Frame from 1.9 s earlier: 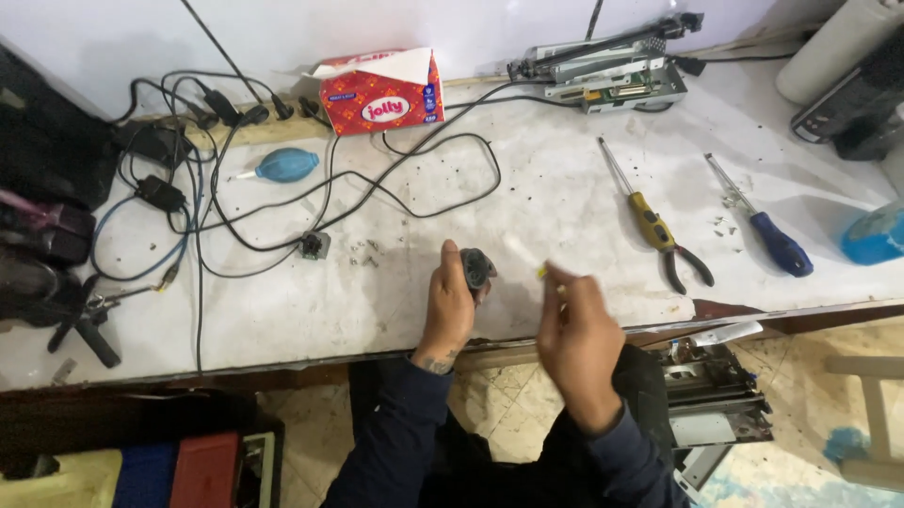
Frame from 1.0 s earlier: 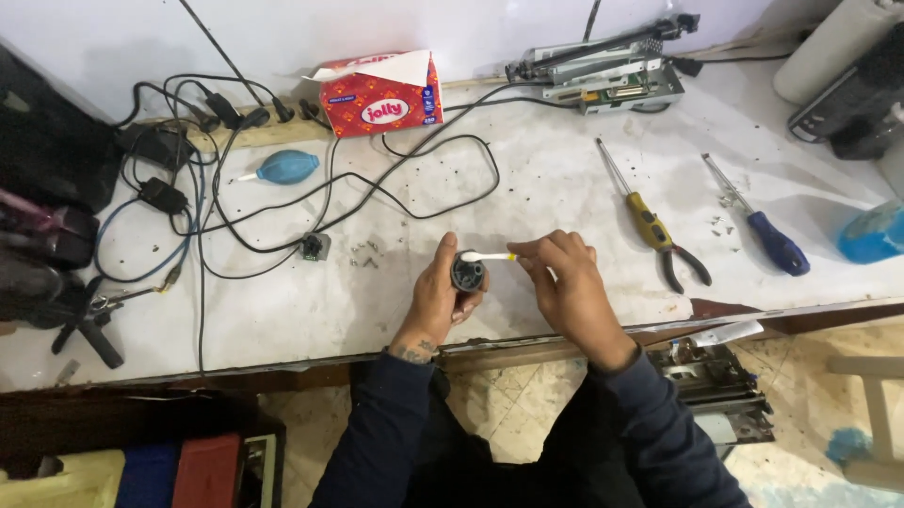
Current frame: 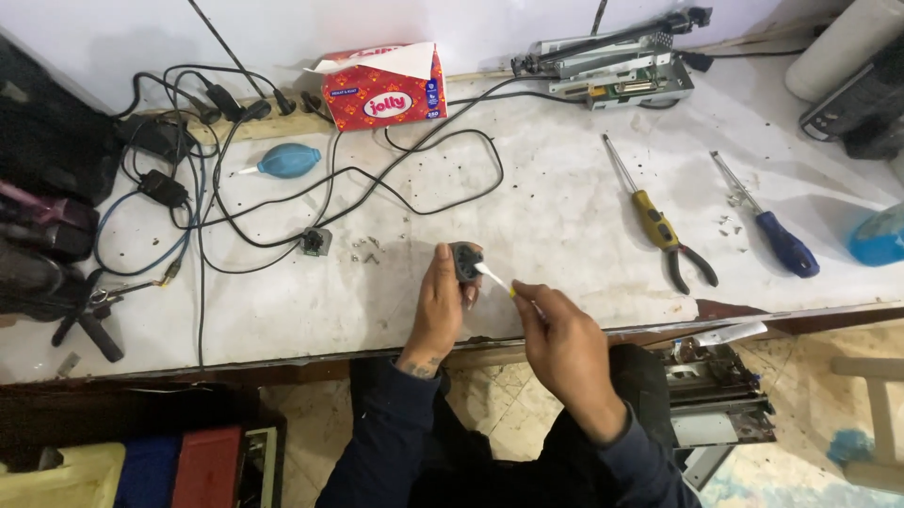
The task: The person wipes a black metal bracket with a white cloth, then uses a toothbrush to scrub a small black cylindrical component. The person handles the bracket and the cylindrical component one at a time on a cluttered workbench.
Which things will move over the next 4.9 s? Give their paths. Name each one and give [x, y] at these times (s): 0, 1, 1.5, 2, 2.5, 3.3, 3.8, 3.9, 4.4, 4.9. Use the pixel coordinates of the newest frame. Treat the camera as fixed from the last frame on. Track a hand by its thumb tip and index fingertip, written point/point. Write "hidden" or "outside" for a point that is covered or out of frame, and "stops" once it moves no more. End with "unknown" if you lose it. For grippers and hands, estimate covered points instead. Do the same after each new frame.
small black cylindrical component: [466, 261] [467, 254] [472, 254] [476, 248] [485, 253] [483, 254] [479, 253] [479, 251] [484, 254] [488, 255]
white and yellow toothbrush: [511, 292] [518, 284] [524, 276] [518, 285] [561, 258] [570, 264] [567, 268] [544, 276] [544, 278] [566, 261]
left hand: [439, 247]/[481, 253] [450, 252]/[470, 233] [457, 255]/[468, 225] [465, 262]/[470, 228] [474, 265]/[485, 230] [469, 263]/[475, 230] [467, 262]/[471, 233] [472, 263]/[473, 232] [479, 266]/[477, 237] [487, 270]/[480, 237]
right hand: [517, 300]/[510, 288] [518, 292]/[513, 285] [530, 287]/[523, 277] [529, 295]/[525, 284] [568, 274]/[560, 263] [578, 273]/[571, 263] [575, 278]/[568, 265] [554, 286]/[546, 271] [547, 293]/[543, 279] [560, 284]/[558, 269]

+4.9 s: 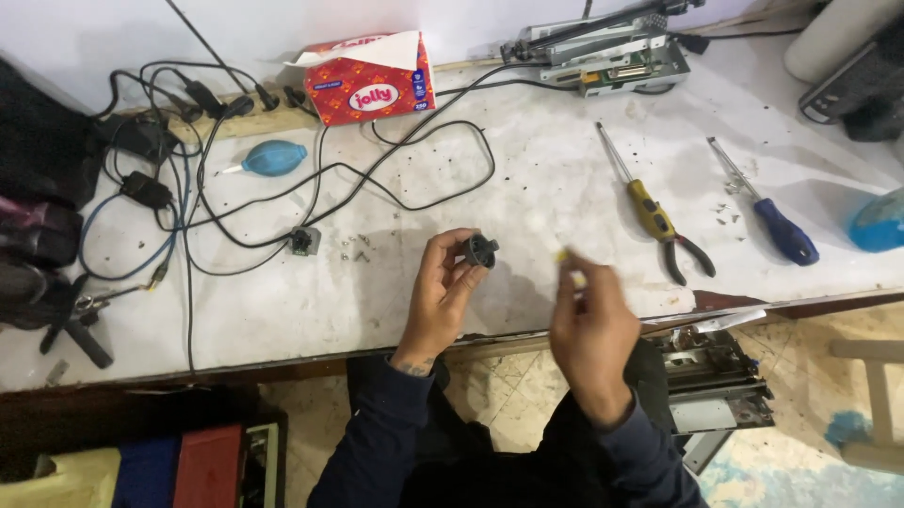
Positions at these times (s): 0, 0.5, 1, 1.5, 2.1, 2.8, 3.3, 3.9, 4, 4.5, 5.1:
white and yellow toothbrush: [561, 255] [526, 275] [546, 260] [536, 269] [522, 259] [527, 252] [538, 247] [524, 264] [539, 249] [539, 247] [523, 257]
left hand: [480, 267]/[472, 233] [495, 273]/[475, 235] [500, 271]/[479, 234] [494, 268]/[482, 230] [497, 267]/[466, 234] [498, 269]/[469, 235] [500, 270]/[469, 236] [498, 266]/[473, 233] [498, 268]/[473, 234] [495, 265]/[476, 226] [487, 263]/[483, 234]
right hand: [554, 279]/[552, 264] [537, 286]/[527, 273] [548, 276]/[542, 263] [546, 270]/[532, 255] [530, 257]/[523, 250] [530, 258]/[533, 270] [532, 254]/[530, 249] [535, 261]/[529, 254] [536, 256]/[533, 252] [537, 254]/[535, 252] [530, 258]/[525, 253]

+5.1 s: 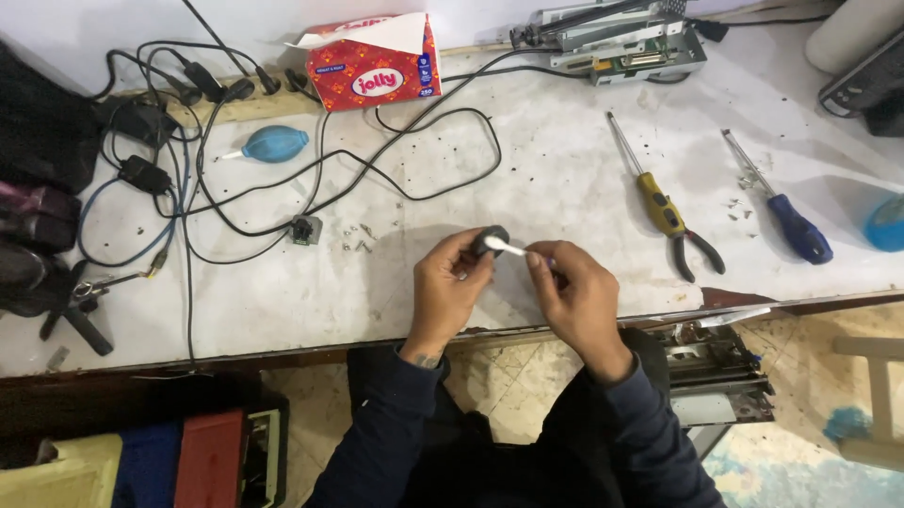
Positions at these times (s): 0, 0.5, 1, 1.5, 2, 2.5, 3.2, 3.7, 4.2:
white and yellow toothbrush: [528, 254] [529, 262] [549, 257] [535, 259] [525, 264] [525, 262] [546, 248] [549, 251] [543, 245]
left hand: [491, 259]/[487, 230] [505, 280]/[490, 219] [506, 272]/[484, 228] [507, 271]/[488, 228] [505, 271]/[489, 227] [499, 269]/[484, 223] [500, 259]/[491, 217] [508, 268]/[497, 227] [507, 271]/[495, 229]
right hand: [535, 255]/[530, 249] [506, 264]/[504, 265] [549, 260]/[544, 258] [541, 256]/[542, 263] [533, 259]/[532, 256] [526, 262]/[526, 260] [554, 247]/[544, 247] [550, 253]/[545, 250] [539, 254]/[539, 252]

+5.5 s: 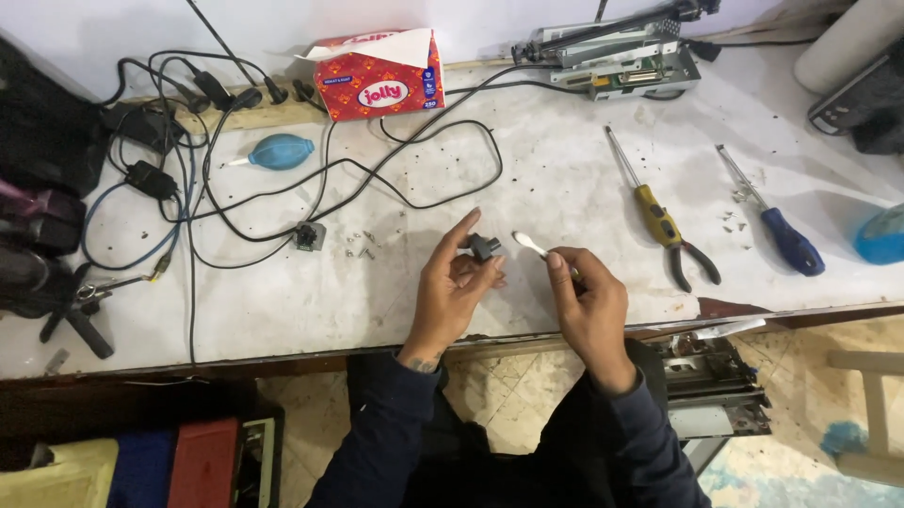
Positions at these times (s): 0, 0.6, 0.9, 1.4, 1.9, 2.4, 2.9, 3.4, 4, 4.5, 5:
white and yellow toothbrush: [547, 255] [518, 268] [516, 268] [520, 264] [524, 258] [532, 259] [535, 248] [533, 253] [544, 257] [541, 262] [526, 256]
right hand: [552, 257]/[545, 258] [527, 265]/[526, 265] [515, 268]/[518, 267] [527, 261]/[525, 260] [525, 259]/[524, 259] [537, 258]/[533, 257] [530, 256]/[531, 255] [528, 257]/[528, 255] [554, 257]/[541, 261] [550, 261]/[539, 266] [526, 257]/[526, 259]

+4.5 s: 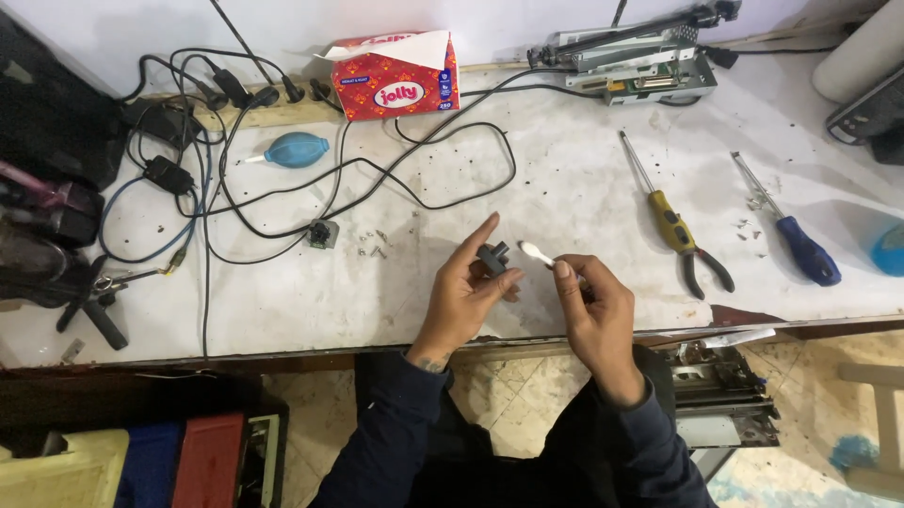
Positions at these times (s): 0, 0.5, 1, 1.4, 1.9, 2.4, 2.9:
small black cylindrical component: [493, 258] [493, 255] [511, 136] [520, 166] [517, 161] [518, 166] [517, 171]
white and yellow toothbrush: [554, 264] [538, 258] [589, 139] [561, 181] [572, 150] [571, 156] [550, 168]
left hand: [519, 276]/[497, 219] [517, 274]/[501, 231] [539, 162]/[515, 99] [541, 187]/[522, 140] [535, 180]/[525, 145] [536, 183]/[531, 148] [531, 187]/[530, 147]
right hand: [563, 263]/[551, 268] [538, 259]/[538, 261] [603, 145]/[590, 163] [561, 173]/[561, 177] [571, 156]/[573, 160] [568, 159]/[571, 162] [555, 165]/[557, 167]

